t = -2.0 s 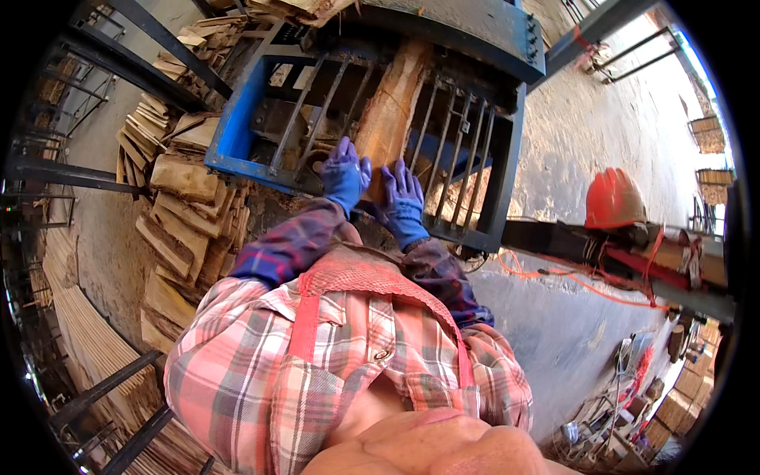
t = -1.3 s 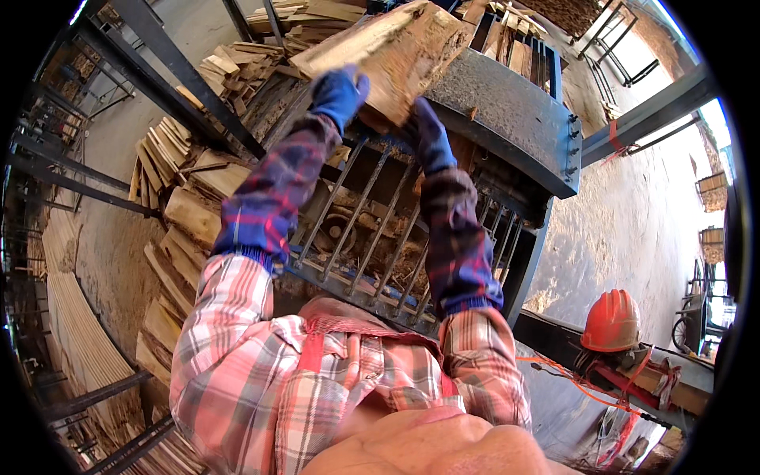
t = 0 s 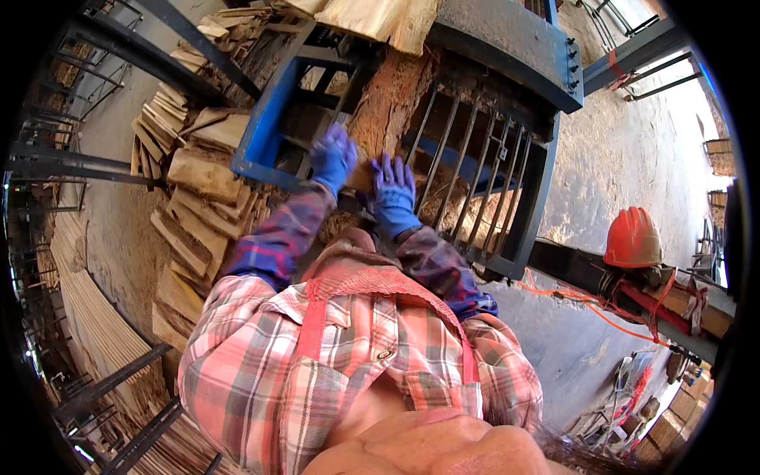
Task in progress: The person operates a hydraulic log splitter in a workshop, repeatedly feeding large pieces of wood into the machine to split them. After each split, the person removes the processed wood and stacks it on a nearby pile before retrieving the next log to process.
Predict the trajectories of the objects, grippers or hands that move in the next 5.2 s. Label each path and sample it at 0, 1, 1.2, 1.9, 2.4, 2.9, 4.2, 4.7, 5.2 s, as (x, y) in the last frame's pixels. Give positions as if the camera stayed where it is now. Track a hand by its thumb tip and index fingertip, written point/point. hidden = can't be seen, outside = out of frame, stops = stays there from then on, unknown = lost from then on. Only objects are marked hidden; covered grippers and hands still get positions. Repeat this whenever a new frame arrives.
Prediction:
thick wood slab with bark strip: (380, 18) (470, 78) (463, 132) (457, 165) (464, 124) (488, 86) hidden hidden hidden
wide pale wood slab: hidden (354, 2) (354, 2) (354, 2) (354, 2) (413, 0) (413, 151) (429, 122) (436, 86)
left hand: (349, 138)/(344, 128) (431, 120)/(430, 94) (409, 140)/(396, 119) (405, 167)/(388, 155) (396, 74)/(392, 80) (381, 35)/(385, 34) (377, 166)/(377, 161) (389, 154)/(379, 141) (414, 104)/(410, 102)
right hand: (366, 191)/(379, 157) (511, 108)/(497, 104) (484, 175)/(473, 170) (439, 244)/(469, 211) (468, 193)/(487, 167) (464, 96)/(467, 83) (438, 185)/(436, 185) (418, 199)/(438, 174) (440, 146)/(455, 125)

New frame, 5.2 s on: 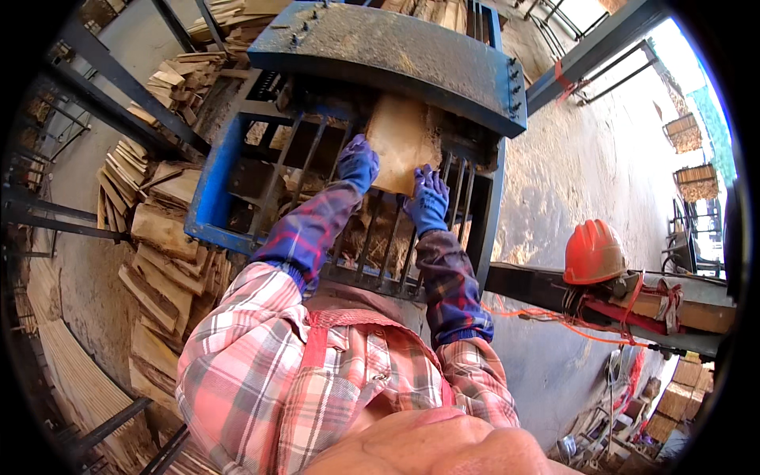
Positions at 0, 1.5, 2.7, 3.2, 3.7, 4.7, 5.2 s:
rough tan wood slab: hidden (140, 312) (213, 333) (220, 308) (345, 193) (455, 122) (481, 206)
left hand: (376, 151)/(372, 148) (193, 383)/(201, 368) (216, 374)/(240, 354) (185, 351)/(199, 325) (235, 225)/(255, 207) (341, 254)/(320, 231) (417, 331)/(375, 301)
right hand: (406, 198)/(423, 173) (201, 277)/(200, 277) (289, 330)/(277, 321) (257, 293)/(250, 286) (477, 200)/(444, 179) (387, 296)/(474, 217) (468, 250)/(501, 205)

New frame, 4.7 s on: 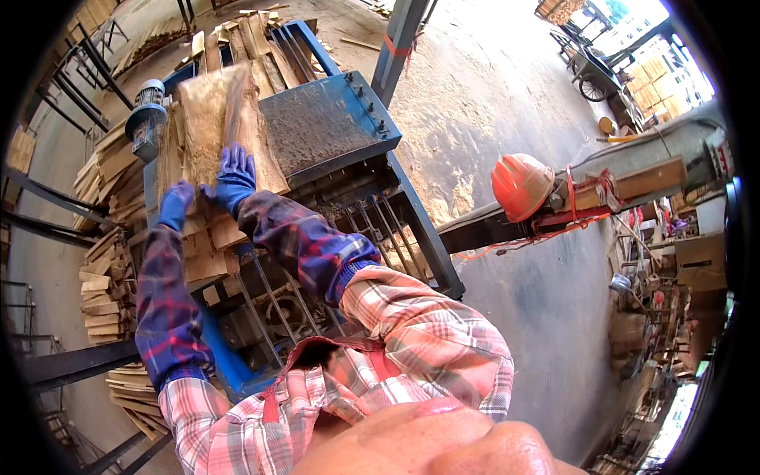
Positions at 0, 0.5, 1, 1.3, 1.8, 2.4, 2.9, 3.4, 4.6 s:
rough tan wood slab: (220, 119) (229, 136) (243, 137) (282, 158) (373, 241) (417, 267) (337, 279) (338, 261) hidden
tapered pale wood slab: hidden (205, 167) (205, 167) (205, 167) (205, 167) (205, 167) (205, 167) (205, 167) (338, 200)
left hand: (191, 182)/(184, 179) (205, 181)/(190, 177) (245, 195)/(227, 180) (280, 212)/(269, 207) (363, 280)/(341, 269) (388, 321)/(373, 305) (316, 318)/(298, 311) (315, 302)/(308, 299) (310, 261)/(317, 251)
right hand: (202, 184)/(236, 145) (245, 162)/(263, 140) (303, 160)/(306, 161) (346, 191)/(348, 197) (420, 245)/(427, 208) (430, 238)/(423, 239) (395, 327)/(390, 291) (388, 309)/(385, 278) (411, 222)/(396, 221)

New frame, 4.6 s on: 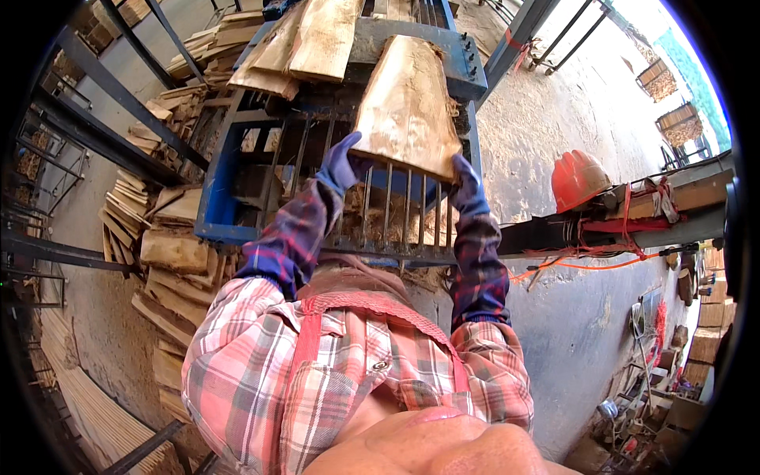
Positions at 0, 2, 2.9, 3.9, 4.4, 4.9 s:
slim bark-edged wood slab: (323, 38) (385, 90) (388, 163) hidden hidden hidden
smooth rectangular wood slab: (275, 45) (275, 45) (275, 45) (340, 83) (329, 179) (316, 149)
left hand: (352, 132)/(364, 131) (355, 145)/(367, 147) (363, 204)/(355, 199) (381, 163)/(377, 138) (302, 207)/(295, 204) (287, 175)/(281, 179)
right hand: (456, 153)/(445, 148) (401, 127)/(397, 129) (392, 246)/(397, 211) (380, 144)/(377, 134) (364, 217)/(360, 212) (332, 224)/(341, 189)

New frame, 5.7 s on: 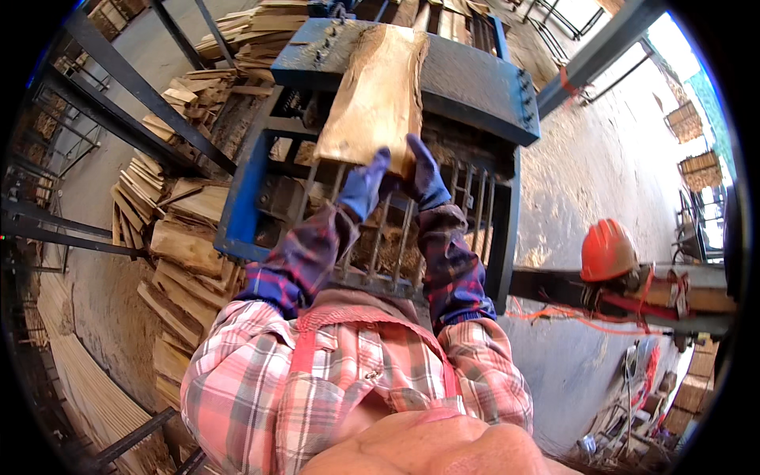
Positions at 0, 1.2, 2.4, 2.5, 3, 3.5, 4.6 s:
wavy-edged pale wood slab: (378, 95) (410, 198) hidden hidden hidden hidden hidden
yellow-streaked wood slab: hidden hidden (175, 363) (175, 363) (175, 363) (175, 363) (192, 413)
left hand: (380, 155)/(389, 153) (373, 238)/(363, 225) (313, 422)/(321, 424) (324, 438)/(332, 436) (245, 423)/(250, 420) (203, 396)/(205, 397) (205, 444)/(212, 437)
right hand: (398, 163)/(401, 146) (407, 283)/(422, 253) (319, 418)/(320, 409) (309, 424)/(314, 417) (236, 410)/(241, 407) (197, 374)/(201, 372) (182, 401)/(186, 398)

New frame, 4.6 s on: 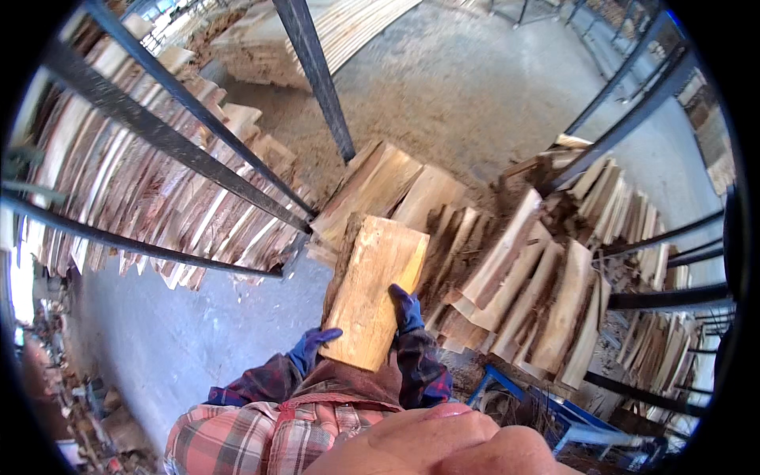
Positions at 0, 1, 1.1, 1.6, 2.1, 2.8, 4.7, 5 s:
yellow-streaked wood slab: (374, 291) outside outside outside outside outside hidden hidden
golden wood slab with bark edge: hidden hidden hidden (593, 468) outside outside outside outside
left hand: (338, 332)/(345, 334) outside/(544, 469) outside/(555, 463) outside outside (409, 462)/(413, 457) outside outside
right hand: (396, 287)/(395, 283) outside outside outside outside outside outside outside

